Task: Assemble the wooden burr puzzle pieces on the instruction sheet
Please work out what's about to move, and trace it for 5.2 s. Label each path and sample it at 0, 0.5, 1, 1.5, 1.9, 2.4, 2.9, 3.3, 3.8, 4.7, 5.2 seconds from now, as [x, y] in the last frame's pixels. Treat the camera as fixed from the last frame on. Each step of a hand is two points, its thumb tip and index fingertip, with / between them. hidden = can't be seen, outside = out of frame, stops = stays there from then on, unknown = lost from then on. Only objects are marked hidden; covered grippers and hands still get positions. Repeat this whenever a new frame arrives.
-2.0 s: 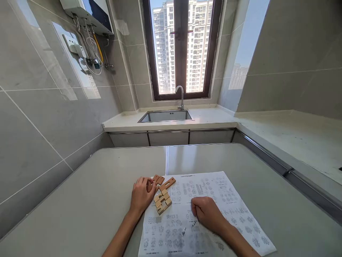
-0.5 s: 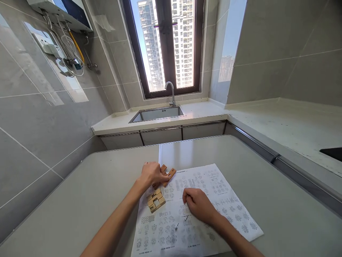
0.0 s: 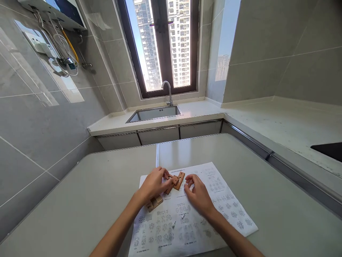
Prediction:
dark wooden slat with slot: [180, 181] [180, 177] [181, 179] [179, 187] [179, 186] [187, 181] [181, 182] [182, 179] [182, 177] [180, 183] [179, 185]
dark notched wooden slat: [168, 176] [166, 177] [163, 177] [161, 177] [159, 176] [170, 186] [172, 185] [174, 186] [174, 183] [173, 187] [172, 188]
dark notched wooden slat: [172, 185] [170, 186] [173, 182] [171, 187] [168, 183] [175, 190] [168, 198] stops
light notched wooden block: [154, 203] [152, 195] [148, 192] [143, 189] stops
light notched wooden block: [159, 200] [155, 191] [151, 189] [146, 185] stops
left hand: [172, 179]/[170, 179] [159, 193]/[159, 189] [166, 187]/[167, 181] [170, 192]/[165, 192] [158, 180]/[157, 182] [170, 188]/[169, 191] [170, 189]/[172, 186] [178, 202]/[174, 200] [167, 183]/[172, 189] [168, 185]/[164, 195] [168, 187]/[163, 195]
right hand: [186, 184]/[186, 181] [177, 199]/[170, 187] [181, 196]/[176, 197] [182, 198]/[176, 179] [179, 195]/[177, 179] [185, 186]/[187, 177] [178, 188]/[183, 179] [182, 183]/[185, 177] [193, 178]/[186, 175] [183, 194]/[178, 175] [182, 199]/[178, 177]

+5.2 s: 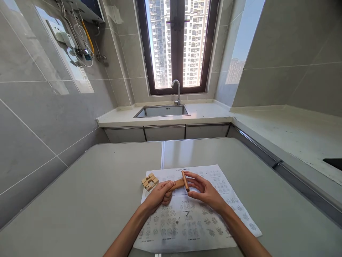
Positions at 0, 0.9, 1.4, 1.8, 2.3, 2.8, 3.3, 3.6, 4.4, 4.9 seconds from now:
dark wooden slat with slot: [185, 181] [182, 191] [184, 190] [184, 189] [183, 190] [183, 190] [172, 176] [171, 174] [173, 183] [175, 194]
dark notched wooden slat: [178, 184] [184, 190] [185, 190] [185, 189] [184, 189] [184, 189] [172, 175] [171, 174] [174, 184] [178, 197]
dark notched wooden slat: [184, 189] [184, 189] [184, 189] [184, 189] [184, 189] [184, 189] [184, 189] [175, 188] [189, 175] [187, 182]
left hand: [175, 182]/[169, 190] [180, 187]/[184, 193] [179, 185]/[184, 190] [178, 185]/[182, 192] [179, 186]/[182, 193] [179, 186]/[181, 194] [166, 174]/[170, 180] [166, 174]/[170, 178] [168, 176]/[169, 184] [174, 181]/[173, 191]
right hand: [189, 194]/[185, 174] [183, 209]/[179, 179] [184, 211]/[180, 177] [184, 209]/[181, 176] [183, 209]/[180, 177] [183, 209]/[180, 177] [185, 195]/[181, 176] [183, 196]/[178, 185] [194, 177]/[192, 180] [192, 181]/[186, 181]

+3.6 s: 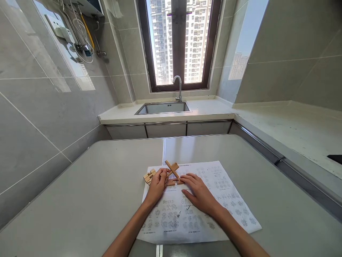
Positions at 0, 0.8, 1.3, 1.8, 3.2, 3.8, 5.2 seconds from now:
dark wooden slat with slot: [172, 170] [173, 178] [176, 188] [177, 192] [178, 190] [178, 191] [213, 165]
dark notched wooden slat: [172, 169] [175, 179] [179, 191] [180, 194] [184, 193] [182, 189] [214, 165]
dark notched wooden slat: [175, 182] [188, 169] [185, 175] [183, 180] [183, 185] [183, 186] [213, 167]
left hand: [167, 169]/[171, 173] [169, 171]/[170, 179] [174, 176]/[174, 186] [176, 178]/[179, 187] [177, 179]/[180, 176] [187, 200]/[183, 174] [169, 173]/[170, 173]
right hand: [184, 191]/[178, 180] [194, 172]/[192, 176] [192, 176]/[186, 177] [191, 178]/[184, 179] [185, 185]/[182, 187] [186, 184]/[182, 186] [214, 164]/[212, 165]

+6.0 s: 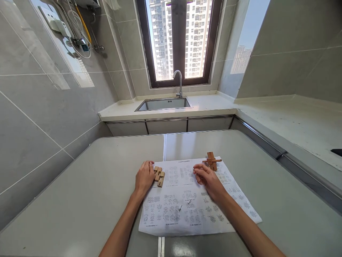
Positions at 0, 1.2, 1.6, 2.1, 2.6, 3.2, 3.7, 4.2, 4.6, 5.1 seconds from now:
light notched wooden block: [156, 172] [171, 183] stops
light notched wooden block: [158, 175] [175, 183] [176, 181] [177, 177] [178, 175] [180, 179] [182, 181] [190, 185] [181, 186] [181, 187]
light notched wooden block: [161, 179] [180, 189] [182, 185] [185, 176] [184, 179] [181, 176] [181, 176] [187, 182] [181, 180] [182, 182]
left hand: [151, 163]/[155, 166] [176, 194]/[175, 174] [176, 192]/[175, 173] [181, 186]/[177, 169] [181, 186]/[177, 167] [182, 189]/[180, 169] [182, 192]/[181, 172] [187, 196]/[185, 177] [179, 176]/[182, 177] [180, 176]/[182, 180]
right hand: [196, 169]/[195, 168] [180, 202]/[176, 180] [182, 193]/[179, 178] [184, 179]/[186, 170] [189, 175]/[185, 172] [187, 177]/[185, 174] [187, 177]/[185, 173] [189, 173]/[188, 175] [185, 177]/[184, 179] [185, 178]/[186, 187]

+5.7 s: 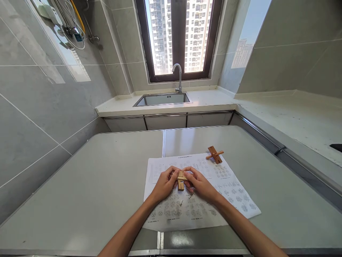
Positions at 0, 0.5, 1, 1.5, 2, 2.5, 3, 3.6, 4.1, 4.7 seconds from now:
light notched wooden block: [171, 178] [171, 178] [171, 178] [171, 178] [171, 178] [172, 180] [173, 182] [184, 172] stops
light notched wooden block: [181, 183] [181, 184] [181, 186] [184, 180] [170, 164] [165, 162] [168, 162] [170, 165] [176, 172] [178, 175]
light notched wooden block: [182, 177] [181, 178] [181, 180] [181, 174] [169, 162] [164, 159] [166, 160] [168, 162] [174, 167] [177, 170]
left hand: [179, 170]/[181, 176] [182, 173]/[185, 176] [182, 174]/[184, 175] [190, 194]/[187, 171] [176, 169]/[171, 158] [173, 165]/[165, 156] [174, 167]/[167, 157] [176, 170]/[169, 157] [178, 178]/[177, 163] [180, 180]/[181, 166]
right hand: [185, 172]/[182, 174] [183, 174]/[183, 179] [183, 175]/[184, 179] [186, 171]/[186, 178] [180, 180]/[180, 177] [178, 194]/[171, 183] [178, 195]/[171, 188] [183, 177]/[181, 173] stops

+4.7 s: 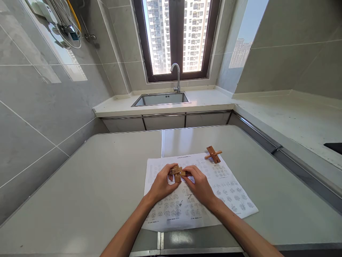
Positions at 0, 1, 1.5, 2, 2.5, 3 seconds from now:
left hand: [179, 180]/[180, 167] [179, 181]/[182, 168] [183, 182]/[180, 163] [185, 187]/[183, 167] [184, 186]/[183, 166] [183, 185]/[183, 165]
right hand: [184, 175]/[182, 172] [186, 176]/[179, 171] [185, 173]/[181, 166] [185, 173]/[182, 173] [185, 171]/[189, 180] [184, 170]/[186, 179]

